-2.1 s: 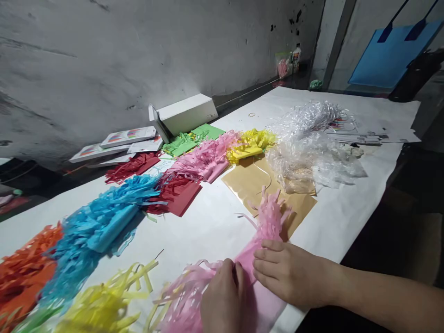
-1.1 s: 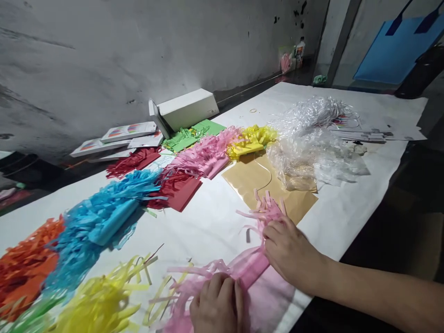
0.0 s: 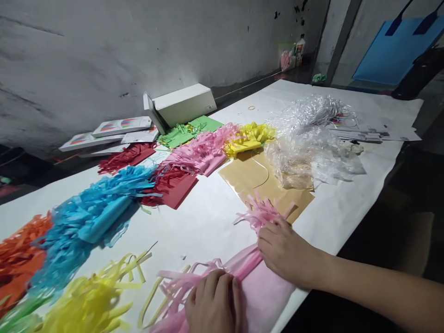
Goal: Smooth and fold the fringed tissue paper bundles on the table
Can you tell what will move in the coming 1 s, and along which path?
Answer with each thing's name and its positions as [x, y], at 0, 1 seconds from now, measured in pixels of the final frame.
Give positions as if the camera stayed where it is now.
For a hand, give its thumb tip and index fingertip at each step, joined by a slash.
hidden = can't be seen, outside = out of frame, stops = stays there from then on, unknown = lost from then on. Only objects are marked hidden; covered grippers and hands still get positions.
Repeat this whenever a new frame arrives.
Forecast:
left hand: [229, 281]/[233, 280] [239, 282]/[246, 281]
right hand: [262, 249]/[265, 251] [266, 255]/[269, 264]

